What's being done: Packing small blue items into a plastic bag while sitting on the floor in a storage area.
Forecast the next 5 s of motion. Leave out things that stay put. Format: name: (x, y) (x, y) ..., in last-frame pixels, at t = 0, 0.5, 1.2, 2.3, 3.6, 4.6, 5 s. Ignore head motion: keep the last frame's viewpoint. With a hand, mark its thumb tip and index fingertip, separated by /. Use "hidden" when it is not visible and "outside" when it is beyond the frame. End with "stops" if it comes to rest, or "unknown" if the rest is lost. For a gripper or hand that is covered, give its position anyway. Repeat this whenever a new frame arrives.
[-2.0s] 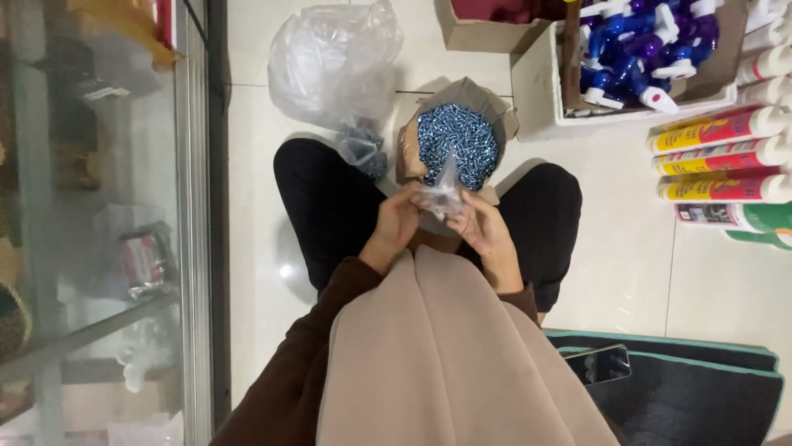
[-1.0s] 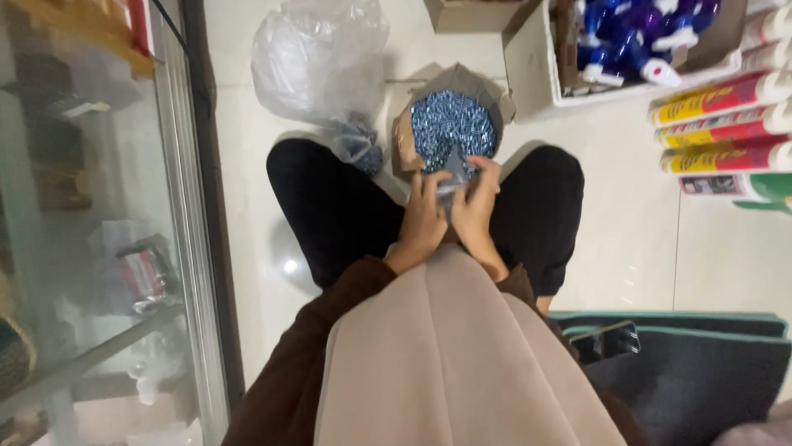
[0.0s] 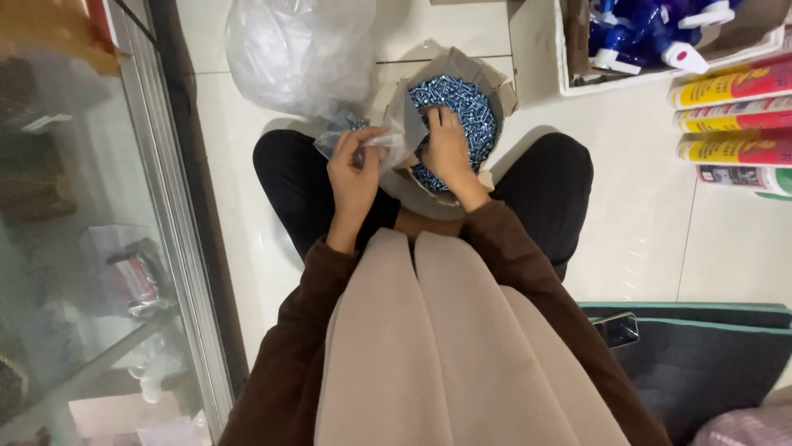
small clear plastic bag: (389, 144) (385, 165) (374, 185) (441, 157) (449, 151) stops
handful of blue screws: hidden (433, 159) (437, 160) (482, 157) (484, 166) (484, 170) (480, 172)
left hand: (367, 146)/(384, 131) (366, 167)/(379, 154) (360, 188)/(366, 174) (423, 152)/(416, 147) (444, 163)/(447, 134) (450, 162)/(453, 159) (449, 163)/(453, 161)
right hand: (431, 144)/(424, 114) (426, 167)/(429, 135) (433, 174)/(429, 156) (486, 136)/(475, 126) (484, 147)/(474, 137) (488, 145)/(470, 143) (478, 146)/(463, 137)

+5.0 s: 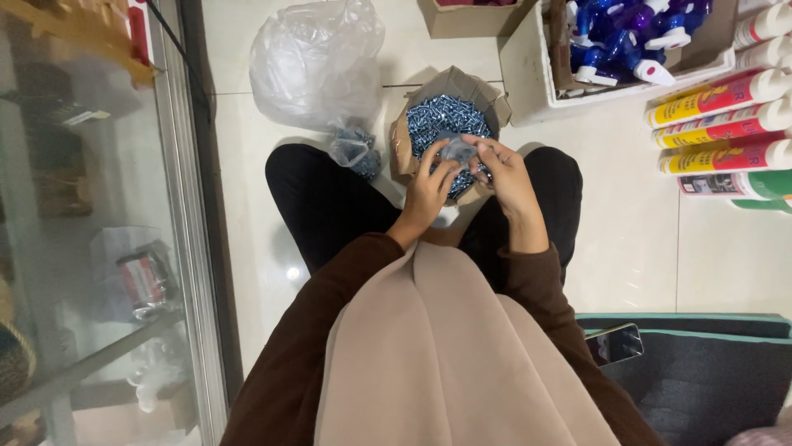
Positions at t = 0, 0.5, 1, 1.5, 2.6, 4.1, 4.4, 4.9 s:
handful of blue screws: (484, 171) (490, 175) (487, 174) (486, 172) (494, 162) (493, 158) (495, 168) (487, 165)
right hand: (482, 146)/(466, 140) (488, 151)/(474, 145) (480, 145)/(467, 133) (473, 149)/(466, 132) (496, 141)/(479, 135) (483, 144)/(480, 137) (493, 154)/(484, 139) (479, 149)/(469, 131)

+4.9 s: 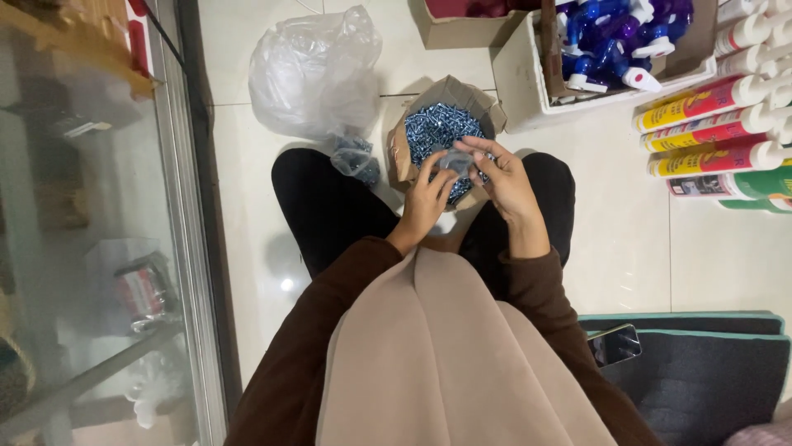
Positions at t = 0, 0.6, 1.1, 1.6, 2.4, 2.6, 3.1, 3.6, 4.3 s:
right hand: (475, 155)/(465, 138) (468, 156)/(461, 145) (481, 160)/(473, 147) (481, 160)/(465, 145) (466, 178)/(461, 147) (478, 165)/(474, 153) (475, 162)/(466, 149) (485, 164)/(477, 155) (475, 171)/(470, 148)

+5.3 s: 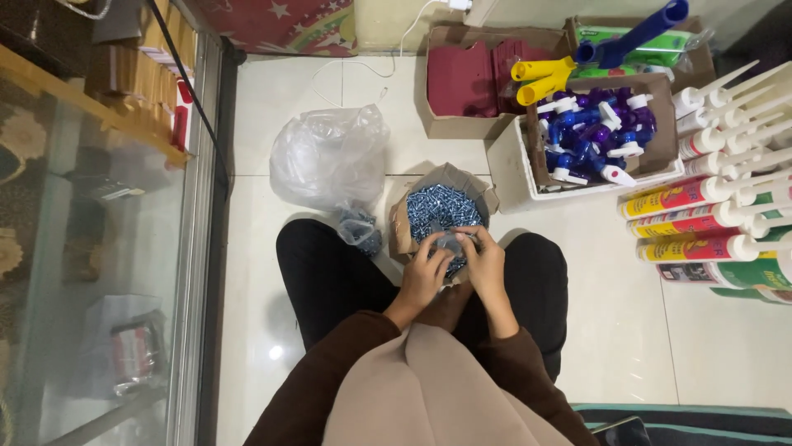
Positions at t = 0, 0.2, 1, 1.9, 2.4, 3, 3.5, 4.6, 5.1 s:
handful of blue screws: hidden hidden hidden hidden hidden hidden hidden (437, 210) (465, 216)
right hand: (456, 234)/(455, 229) (456, 233)/(456, 230) (469, 241)/(463, 222) (467, 235)/(463, 219) (466, 228)/(463, 212) (457, 236)/(450, 217) (448, 236)/(450, 204) (436, 229)/(431, 215) (461, 213)/(463, 204)

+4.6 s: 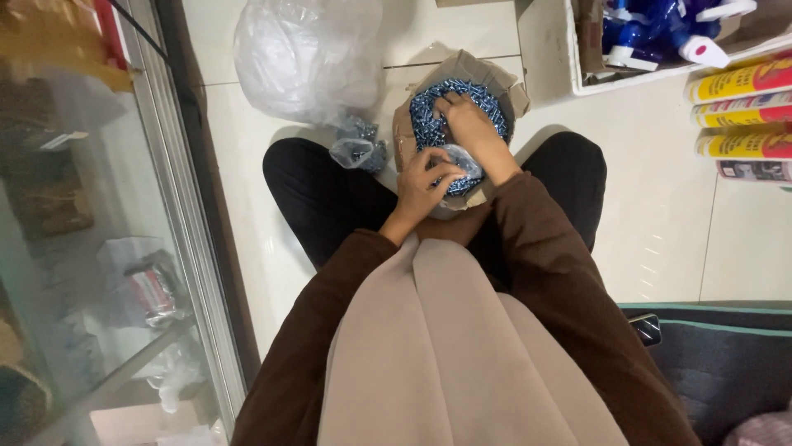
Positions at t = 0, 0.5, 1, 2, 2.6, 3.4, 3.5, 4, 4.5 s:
handful of blue screws: (448, 108) (482, 117) (485, 130) (489, 151) (494, 143) (490, 142) (490, 143) (478, 152) (482, 150)
right hand: (447, 132)/(441, 115) (476, 115)/(479, 101) (482, 117)/(471, 109) (473, 149)/(462, 139) (467, 145)/(479, 136) (486, 153)/(477, 125) (486, 147)/(478, 127) (466, 152)/(455, 135) (469, 151)/(459, 134)

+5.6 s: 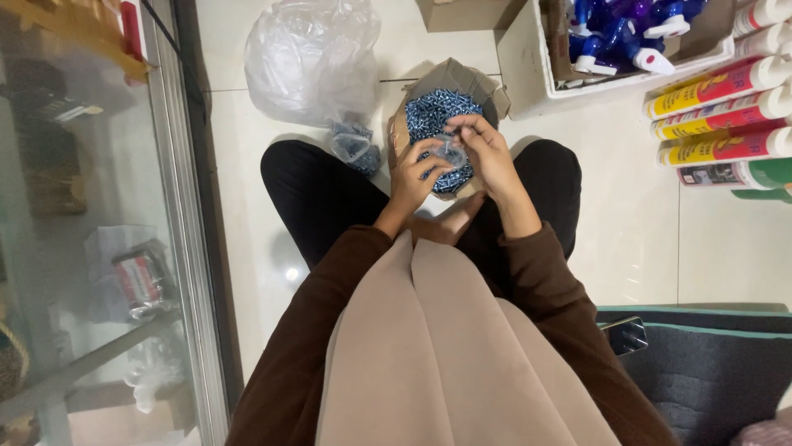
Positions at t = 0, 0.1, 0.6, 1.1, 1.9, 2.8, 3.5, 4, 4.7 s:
small clear plastic bag: (449, 152) (449, 153) (440, 139) (434, 130) (438, 139) stops
handful of blue screws: hidden hidden hidden (457, 162) (459, 164) (471, 146) (472, 153) (471, 145) (468, 137)
left hand: (450, 165)/(450, 168) (450, 165)/(450, 166) (436, 151)/(445, 151) (436, 141)/(436, 142) (440, 151)/(442, 152) stops
right hand: (464, 130)/(450, 120) (464, 129)/(452, 119) (460, 162)/(452, 125) (443, 194)/(450, 160) (448, 172)/(445, 160) (476, 140)/(469, 126) (472, 132)/(460, 138) (465, 129)/(458, 125) (450, 122)/(444, 123)

